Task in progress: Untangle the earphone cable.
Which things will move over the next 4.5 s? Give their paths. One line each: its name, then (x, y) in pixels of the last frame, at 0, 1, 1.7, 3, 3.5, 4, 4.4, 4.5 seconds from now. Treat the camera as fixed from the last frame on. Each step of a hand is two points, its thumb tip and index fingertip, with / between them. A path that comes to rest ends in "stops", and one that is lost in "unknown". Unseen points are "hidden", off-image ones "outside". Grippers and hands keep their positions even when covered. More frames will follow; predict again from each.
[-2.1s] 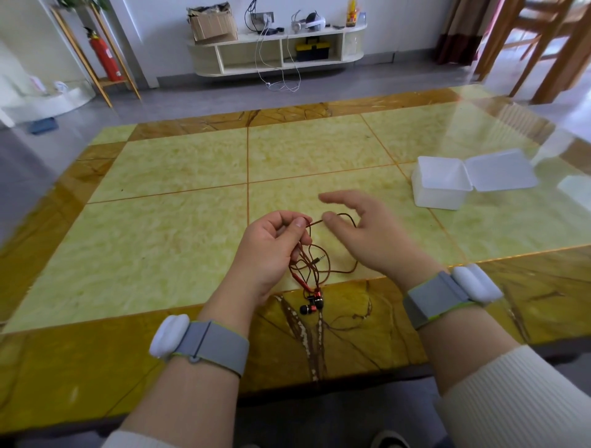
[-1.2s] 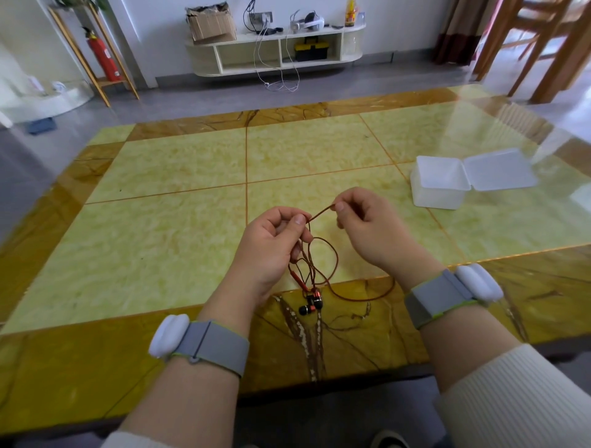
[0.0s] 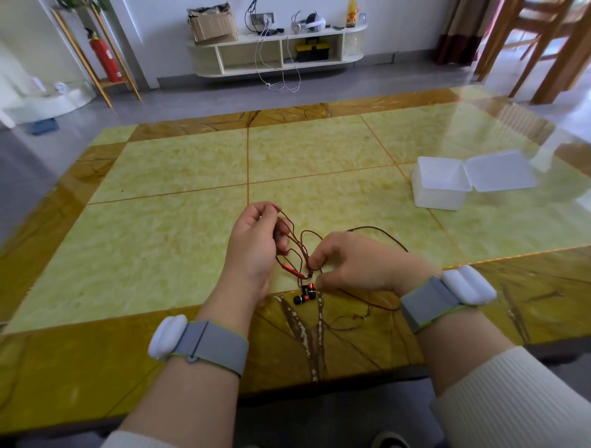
red wired earphones: (301, 261) (311, 234) (301, 248) (313, 226) (339, 205) (361, 185) (346, 188) (334, 195)
left hand: (270, 207)/(280, 211) (308, 232)/(296, 217) (273, 229)/(284, 220) (308, 230)/(308, 224) (295, 229)/(297, 229) (264, 231)/(266, 232) (291, 240)/(277, 218) (303, 227)/(288, 200)
right hand: (316, 279)/(306, 269) (371, 183)/(360, 184) (400, 182)/(393, 186) (323, 218)/(313, 222) (363, 192)/(352, 199) (388, 177)/(373, 184) (373, 179)/(358, 191) (357, 184)/(346, 197)

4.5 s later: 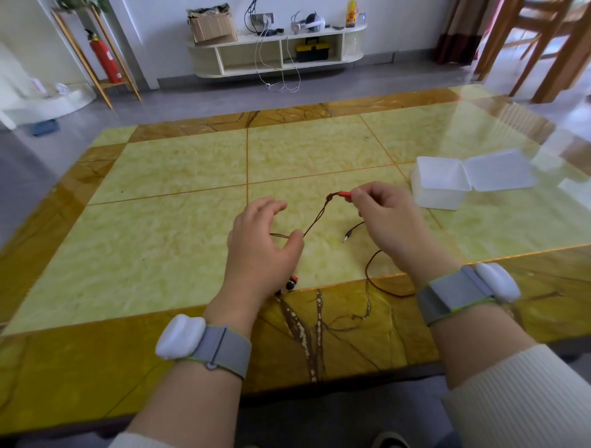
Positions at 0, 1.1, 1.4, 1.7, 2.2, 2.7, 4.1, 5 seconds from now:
red wired earphones: (332, 196) (315, 221) (315, 225) (314, 228) (314, 222) (315, 221) (312, 227) (316, 224)
left hand: (301, 227)/(287, 201) (311, 222)/(313, 228) (309, 223)/(311, 231) (313, 229)/(311, 239) (303, 223)/(305, 226) (313, 227)/(317, 221) (315, 228)/(314, 221) (307, 226)/(310, 225)
right hand: (355, 184)/(344, 198) (321, 218)/(316, 219) (320, 225)/(312, 217) (318, 229)/(313, 229) (322, 219)/(318, 219) (321, 215)/(318, 220) (321, 227)/(314, 219) (323, 213)/(322, 225)

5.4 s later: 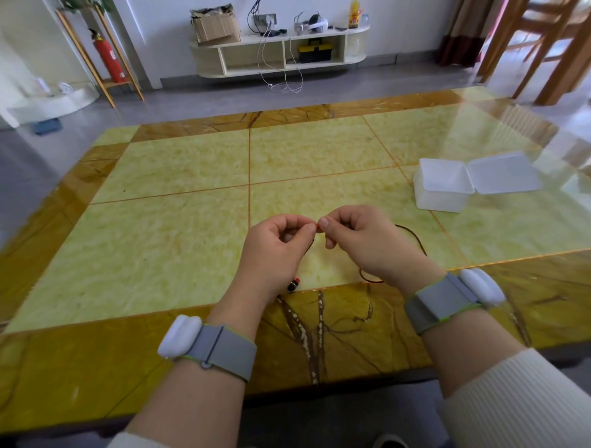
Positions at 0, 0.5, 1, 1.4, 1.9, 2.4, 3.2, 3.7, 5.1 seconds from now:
red wired earphones: (318, 225) (316, 222) (312, 221) (311, 222) (317, 221) (313, 224) (316, 229) (315, 232) (325, 237)
left hand: (312, 223)/(315, 223) (310, 219)/(312, 220) (304, 219)/(312, 227) (316, 226)/(312, 217) (293, 217)/(300, 223) (300, 220)/(299, 213) (310, 225)/(311, 235) stops
right hand: (320, 216)/(323, 239) (323, 215)/(317, 232) (322, 211)/(320, 228) (318, 217)/(317, 229) (332, 211)/(330, 228) (316, 226)/(315, 228) (322, 229)/(317, 230) (319, 224)/(318, 232) (325, 210)/(320, 217)

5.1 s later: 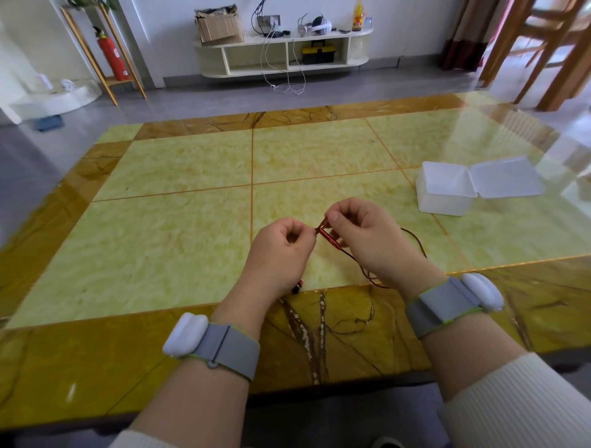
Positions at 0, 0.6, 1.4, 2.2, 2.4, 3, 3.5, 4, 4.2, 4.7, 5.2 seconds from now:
red wired earphones: (328, 238) (329, 243) (332, 248) (332, 242) (332, 236) (335, 246) (336, 249) (337, 253) (337, 255) (337, 253) (344, 264)
right hand: (329, 211)/(323, 218) (332, 208)/(325, 218) (328, 217)/(327, 230) (324, 213)/(323, 233) (340, 201)/(334, 218) (336, 197)/(332, 235) (336, 210)/(328, 199) (336, 216)/(330, 220) (325, 230)/(322, 235) (330, 225)/(329, 234) (355, 194)/(345, 210)

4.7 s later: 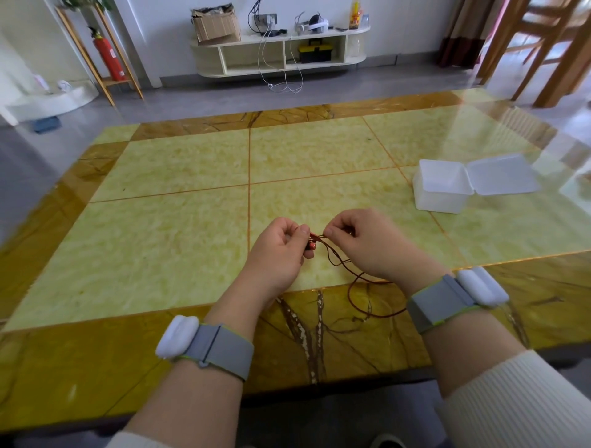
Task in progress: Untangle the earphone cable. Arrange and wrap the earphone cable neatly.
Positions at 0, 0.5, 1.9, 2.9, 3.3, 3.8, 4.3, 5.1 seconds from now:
red wired earphones: (334, 252) (341, 263) (349, 240) (349, 211) (341, 199) (339, 177) (336, 171) (341, 168)
left hand: (303, 223)/(304, 237) (303, 229)/(305, 242) (224, 221)/(232, 222) (258, 193)/(280, 197) (288, 202)/(288, 162) (315, 173)/(327, 182) (331, 181)/(335, 186) (329, 165)/(343, 186)
right hand: (326, 224)/(326, 233) (351, 193)/(341, 208) (357, 238)/(359, 250) (356, 215)/(361, 230) (363, 184)/(357, 206) (357, 168)/(353, 191) (368, 137)/(359, 164) (352, 161)/(344, 170)

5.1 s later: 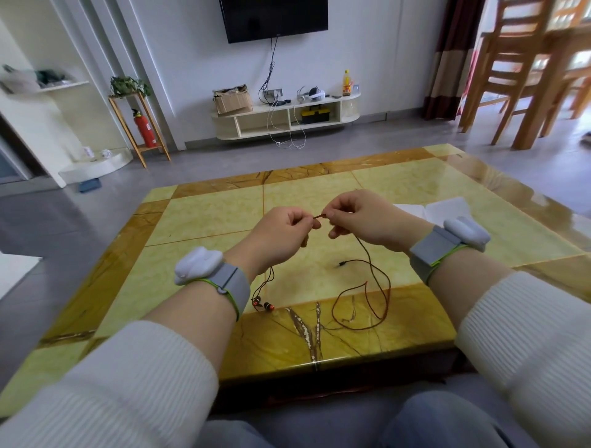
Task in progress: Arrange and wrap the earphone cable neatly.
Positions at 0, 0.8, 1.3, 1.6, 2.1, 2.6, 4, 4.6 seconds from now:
red wired earphones: (319, 216) (321, 230) (320, 231) (320, 230) (324, 195) (308, 176) (328, 176) (333, 177)
left hand: (312, 215)/(321, 226) (315, 226)/(313, 236) (313, 224)/(315, 232) (314, 229)/(315, 236) (289, 242)/(297, 249) (293, 276)/(300, 279) (295, 282)/(297, 281) (287, 284)/(291, 289)
right hand: (326, 212)/(322, 217) (323, 223)/(324, 228) (326, 226)/(330, 233) (326, 223)/(330, 231) (330, 185)/(330, 195) (321, 137)/(312, 145) (341, 129)/(330, 136) (346, 134)/(337, 141)

